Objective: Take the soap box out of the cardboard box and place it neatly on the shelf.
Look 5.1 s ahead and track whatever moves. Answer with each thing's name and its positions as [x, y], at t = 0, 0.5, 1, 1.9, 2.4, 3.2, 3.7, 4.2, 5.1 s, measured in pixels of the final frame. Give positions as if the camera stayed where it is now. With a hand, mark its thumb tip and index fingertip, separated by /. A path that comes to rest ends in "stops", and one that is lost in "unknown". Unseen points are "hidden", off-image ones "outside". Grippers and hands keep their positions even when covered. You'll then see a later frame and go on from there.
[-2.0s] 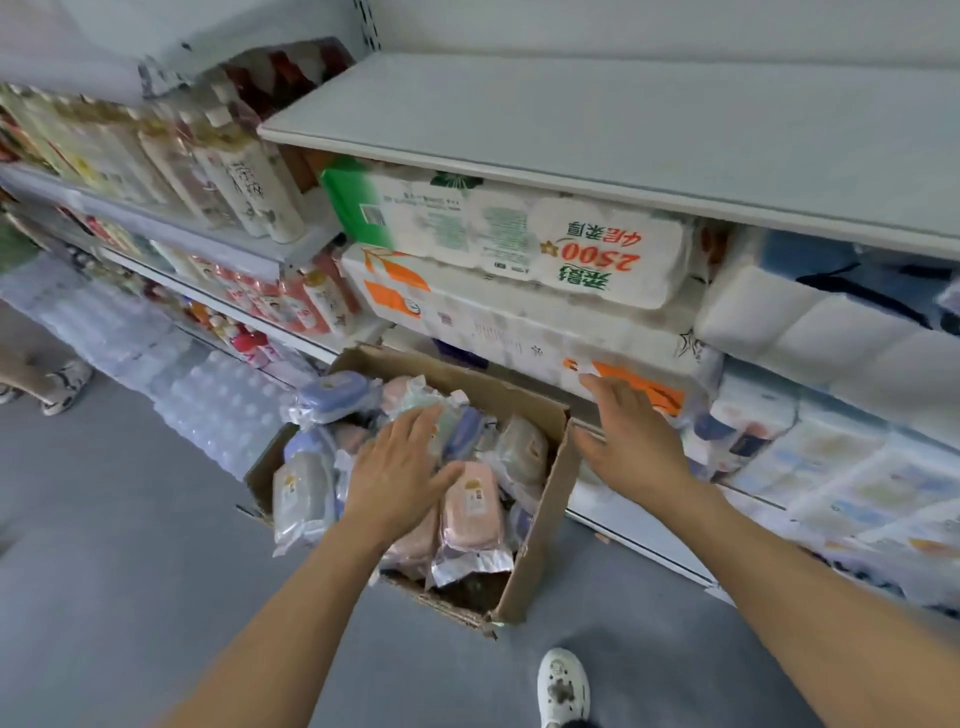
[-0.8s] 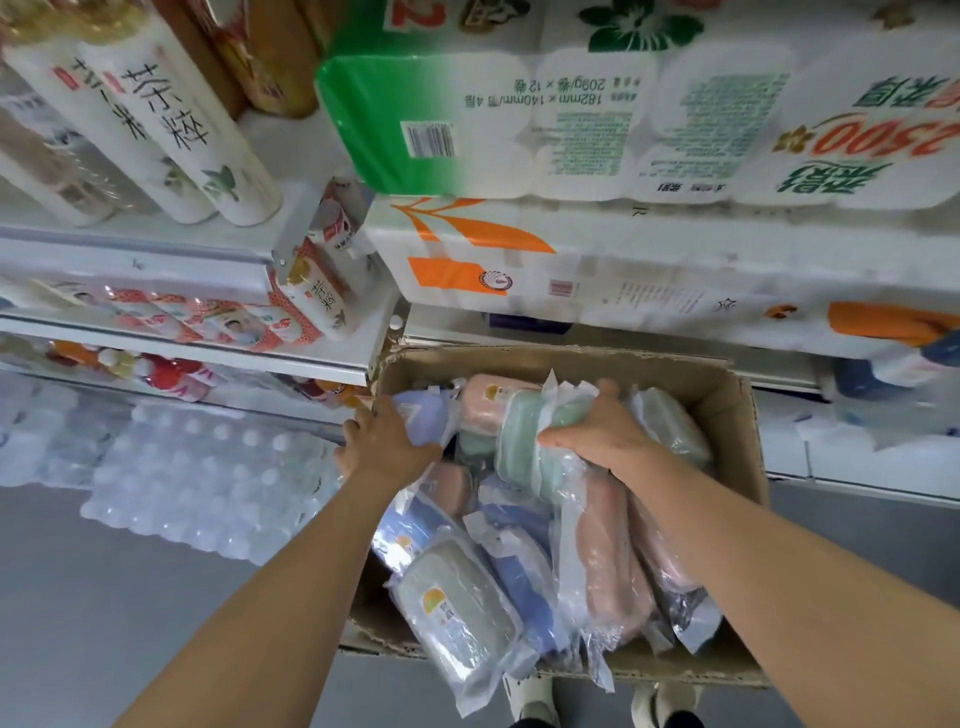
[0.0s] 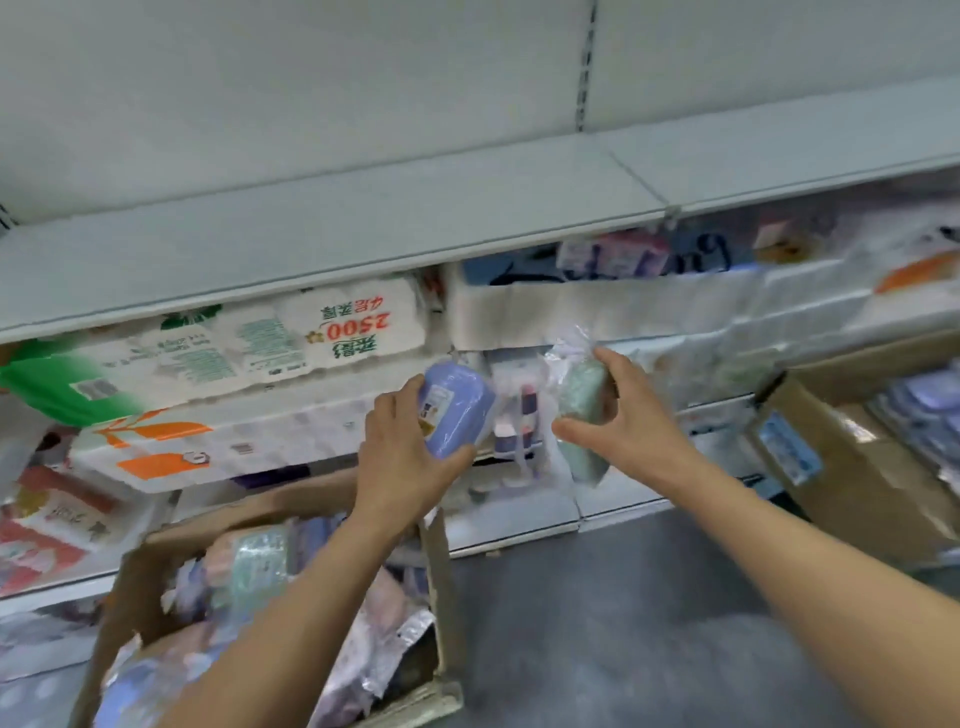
blue wrapped soap box: [453, 407] [932, 383] outside [866, 378] [879, 386] outside outside outside outside
green wrapped soap box: [582, 405] outside outside [880, 519] [894, 526] [894, 526] [894, 526] [894, 526] hidden
left hand: [475, 445]/[426, 377] [950, 434]/[897, 347] outside [899, 405]/[832, 361] [913, 413]/[848, 369] outside outside outside [801, 407]/[698, 357]
right hand: [551, 425]/[590, 345] outside outside [899, 505]/[854, 486] [908, 504]/[872, 486] outside outside outside [870, 336]/[835, 281]

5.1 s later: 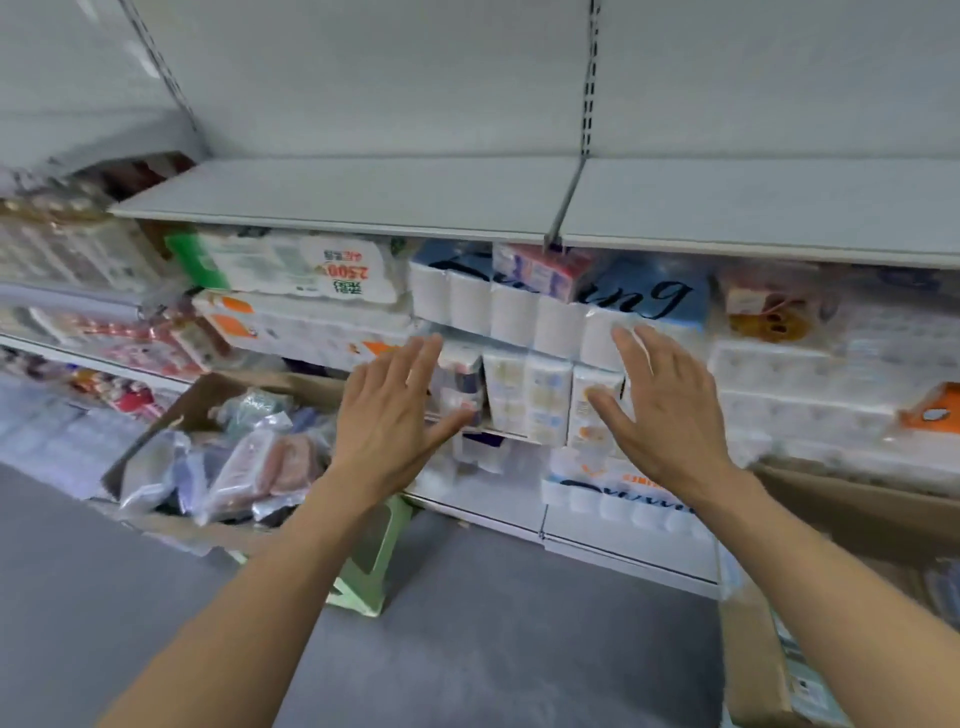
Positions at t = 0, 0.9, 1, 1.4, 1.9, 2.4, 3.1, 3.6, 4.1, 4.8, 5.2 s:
green wrapped soap box: [255, 408] [255, 408] [255, 408] [255, 408] [238, 399] [230, 397] [270, 339] [530, 455] [865, 521] [857, 618] [814, 612]
blue wrapped soap box: hidden [299, 423] [299, 423] [299, 423] [291, 425] [297, 421] [367, 379] [706, 548] outside outside outside
left hand: [468, 406]/[432, 343] [214, 379]/[205, 358] [209, 380]/[201, 361] [224, 409]/[218, 387] [241, 423]/[231, 377] [227, 421]/[227, 375] [262, 366]/[277, 307] [516, 493]/[539, 405] [878, 559]/[842, 476] [855, 656]/[858, 572] [812, 646]/[818, 574]
right hand: [597, 386]/[621, 333] [303, 355]/[317, 327] [294, 358]/[308, 334] [269, 384]/[287, 375] [278, 429]/[301, 422] [266, 426]/[310, 406] [325, 384]/[391, 369] [656, 565]/[769, 545] outside outside outside

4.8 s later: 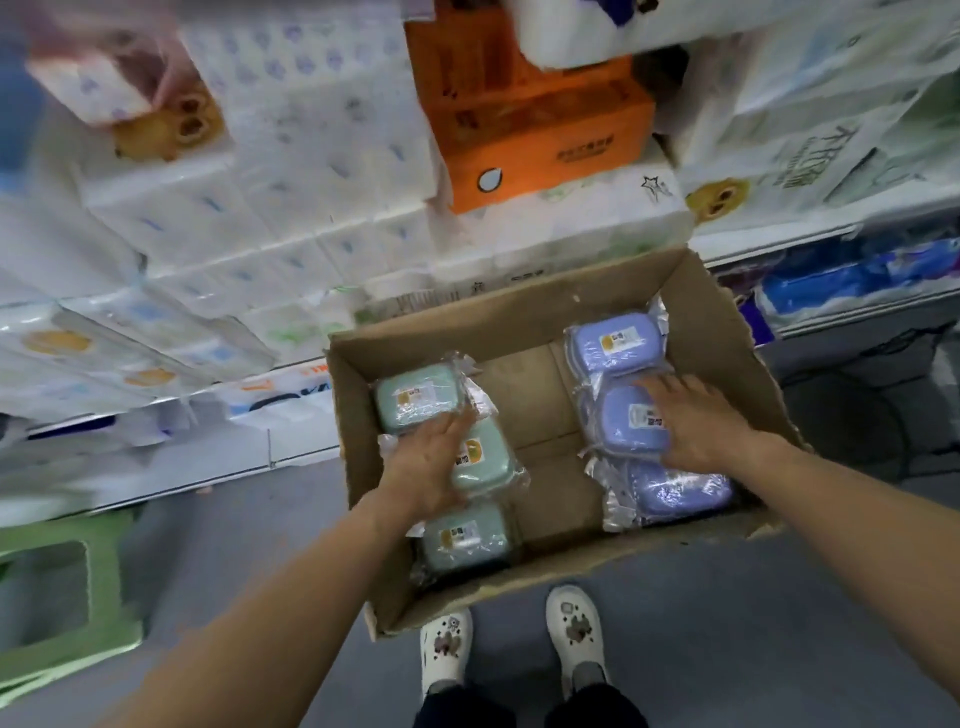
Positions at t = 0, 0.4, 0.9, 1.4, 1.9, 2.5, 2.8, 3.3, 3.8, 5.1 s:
green wrapped soap box: [477, 455] [462, 454] [447, 465] stops
blue wrapped soap box: [633, 416] [634, 397] [647, 401] stops
left hand: [474, 500]/[471, 405] [459, 494]/[455, 415] [468, 468]/[446, 398] [269, 440]/[163, 333] unknown
right hand: [651, 458]/[638, 370] [667, 417]/[627, 352] [646, 424]/[630, 342] [430, 372]/[421, 260] outside outside outside outside outside outside

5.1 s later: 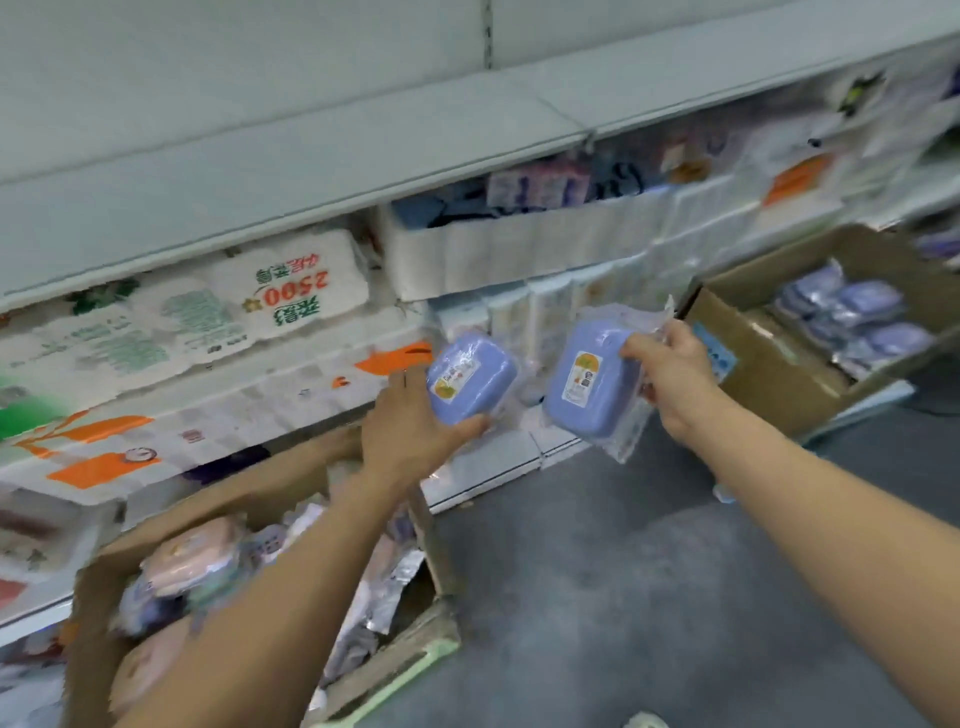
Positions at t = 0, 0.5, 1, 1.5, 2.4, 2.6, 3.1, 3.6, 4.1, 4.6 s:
blue wrapped soap box: [471, 377] [871, 274] [886, 210] [854, 243] [841, 266] [845, 266] [834, 270] stops
blue wrapped soap box: [594, 375] outside outside [918, 315] [911, 322] [916, 321] [922, 321] stops
left hand: [498, 413]/[446, 380] [875, 311]/[800, 293] [904, 229]/[836, 225] [864, 260]/[815, 245] [833, 286]/[835, 261] [841, 286]/[838, 259] [929, 210]/[908, 180] [922, 204]/[871, 156] [673, 333]/[608, 288] [312, 513]/[269, 482]
right hand: [617, 340]/[631, 326] outside outside [945, 288]/[954, 298] [917, 330]/[932, 306] [905, 323]/[928, 307] outside outside [721, 307]/[712, 238] [397, 455]/[388, 397]

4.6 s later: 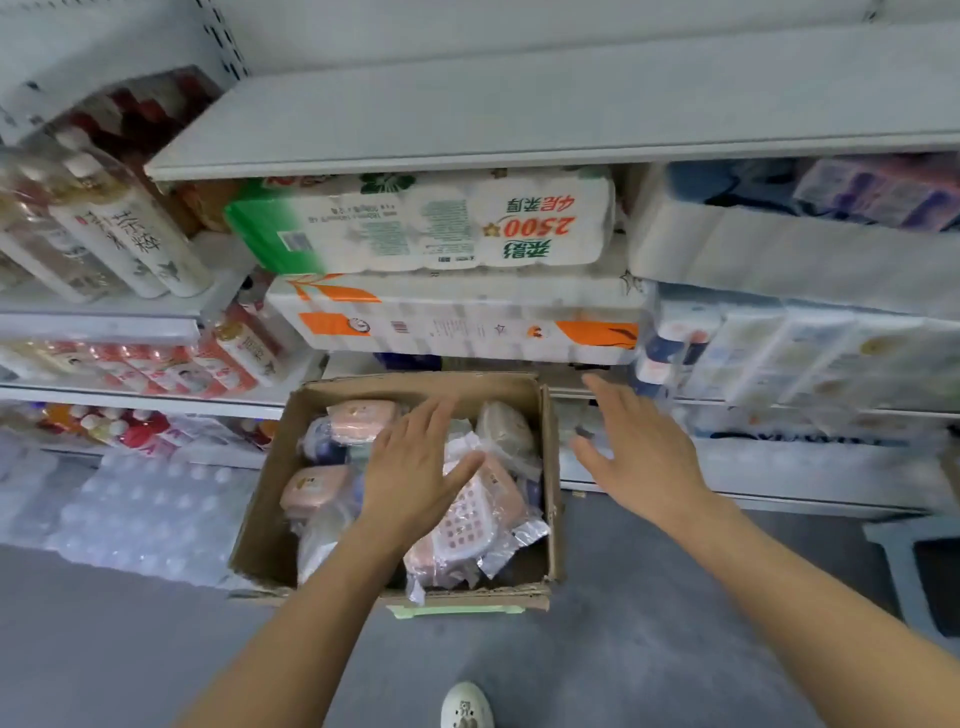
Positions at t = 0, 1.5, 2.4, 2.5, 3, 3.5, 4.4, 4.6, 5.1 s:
blue wrapped soap box: [319, 440] [322, 426] [458, 331] [555, 331] outside outside outside outside outside
blue wrapped soap box: hidden [383, 461] [580, 335] [687, 336] outside outside outside outside outside
left hand: [481, 448]/[452, 399] [337, 439]/[308, 425] [461, 348]/[433, 313] [544, 346]/[515, 309] outside outside outside outside outside
right hand: [576, 433]/[589, 372] [372, 480]/[396, 439] [549, 360]/[601, 298] [652, 362]/[707, 298] outside outside outside outside outside

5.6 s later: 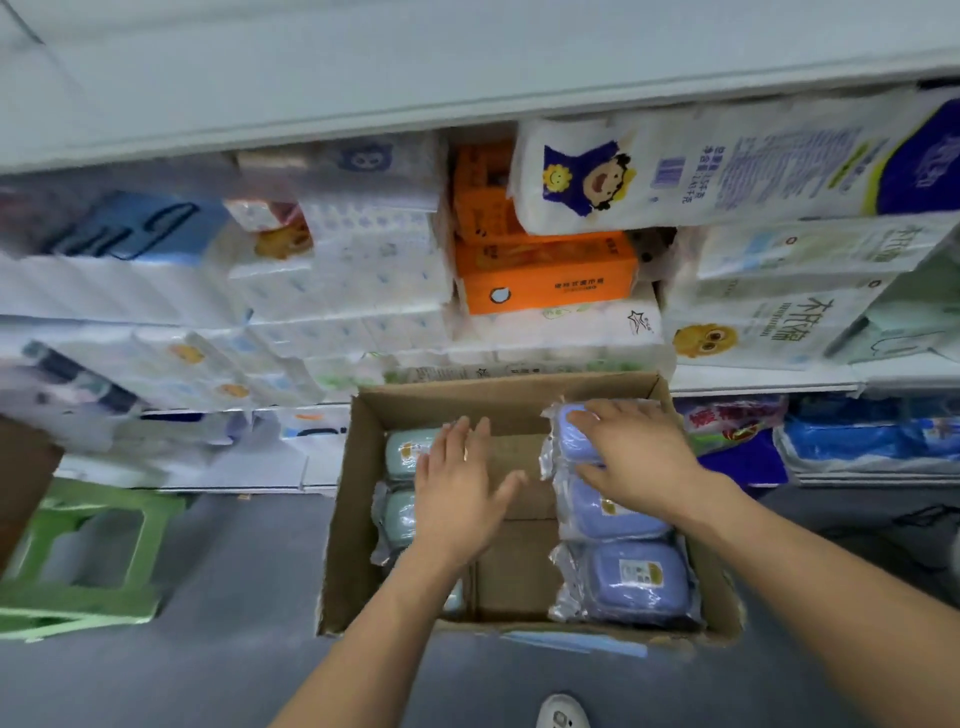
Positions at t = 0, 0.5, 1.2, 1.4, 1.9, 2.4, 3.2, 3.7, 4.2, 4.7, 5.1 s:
left hand: [519, 467]/[482, 416] outside outside outside outside outside outside outside outside outside outside
right hand: [574, 457]/[567, 406] [117, 479]/[157, 386] outside outside outside outside outside outside outside outside outside

